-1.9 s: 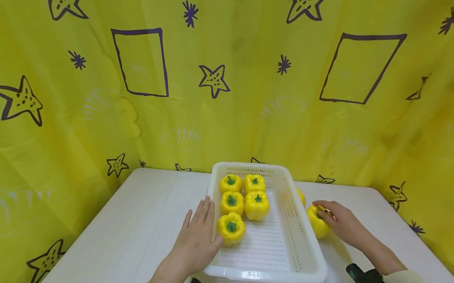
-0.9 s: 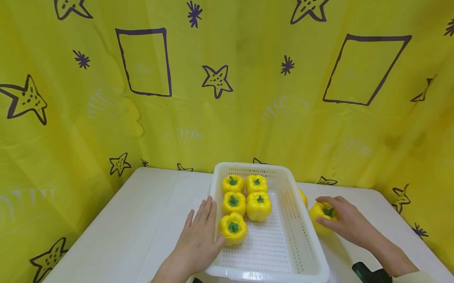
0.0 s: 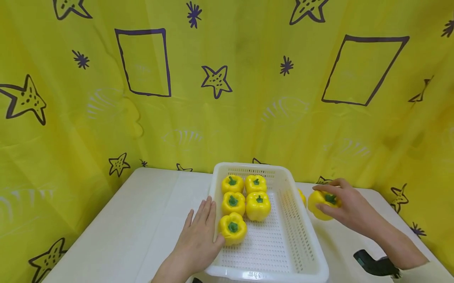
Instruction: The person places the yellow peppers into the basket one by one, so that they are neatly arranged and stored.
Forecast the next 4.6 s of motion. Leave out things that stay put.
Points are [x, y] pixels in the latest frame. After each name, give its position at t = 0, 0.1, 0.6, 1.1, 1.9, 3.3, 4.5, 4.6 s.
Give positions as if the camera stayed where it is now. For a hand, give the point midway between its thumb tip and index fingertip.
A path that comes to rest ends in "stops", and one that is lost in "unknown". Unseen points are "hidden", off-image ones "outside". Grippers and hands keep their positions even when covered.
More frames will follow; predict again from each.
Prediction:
yellow bell pepper: [323, 204] [321, 204] [314, 201] [299, 204] [270, 219] [268, 250] [267, 239] [267, 239]
right hand: [318, 199] [317, 200] [309, 197] [294, 202] [266, 219] [263, 250] [266, 230] [267, 230]

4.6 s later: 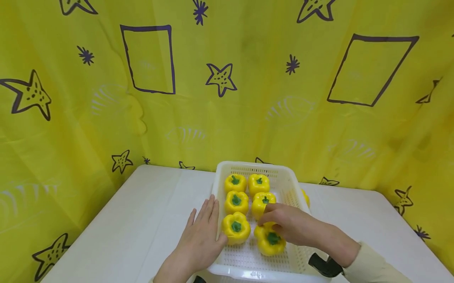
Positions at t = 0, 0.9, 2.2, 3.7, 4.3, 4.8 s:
yellow bell pepper: [270, 239] [262, 247] [267, 247] [263, 234] stops
right hand: [270, 229] [262, 240] [266, 236] [262, 233] [271, 223] [289, 210]

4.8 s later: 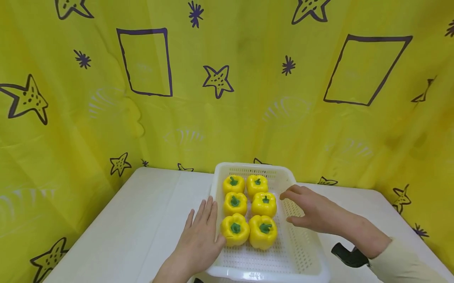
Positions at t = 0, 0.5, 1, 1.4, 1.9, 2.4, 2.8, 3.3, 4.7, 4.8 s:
yellow bell pepper: [304, 197] [304, 197] [304, 197] [305, 199] [306, 200] [309, 207] [311, 207] [315, 209] stops
right hand: [288, 210] [307, 197] [306, 200] unknown

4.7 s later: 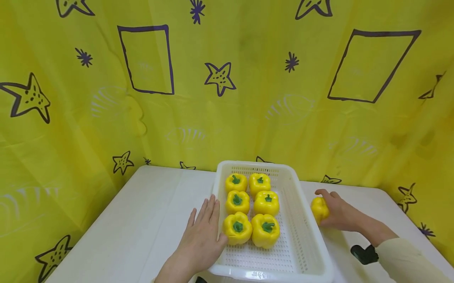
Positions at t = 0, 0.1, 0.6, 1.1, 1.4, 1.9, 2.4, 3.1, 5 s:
yellow bell pepper: [320, 210] [319, 210] [320, 208] [320, 211] [321, 212] [323, 208] [326, 197] [322, 193] [289, 218]
right hand: [322, 211] [323, 210] [322, 208] [317, 209] [319, 209] [319, 206] [323, 195] [318, 190] [283, 219]

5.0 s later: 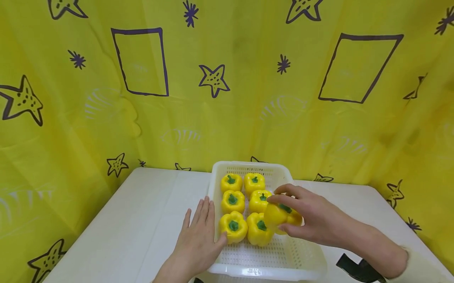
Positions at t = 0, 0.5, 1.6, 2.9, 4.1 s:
yellow bell pepper: [283, 215] [271, 230] [254, 248] [252, 252] [250, 251]
right hand: [277, 216] [266, 230] [249, 252] [255, 255] unknown

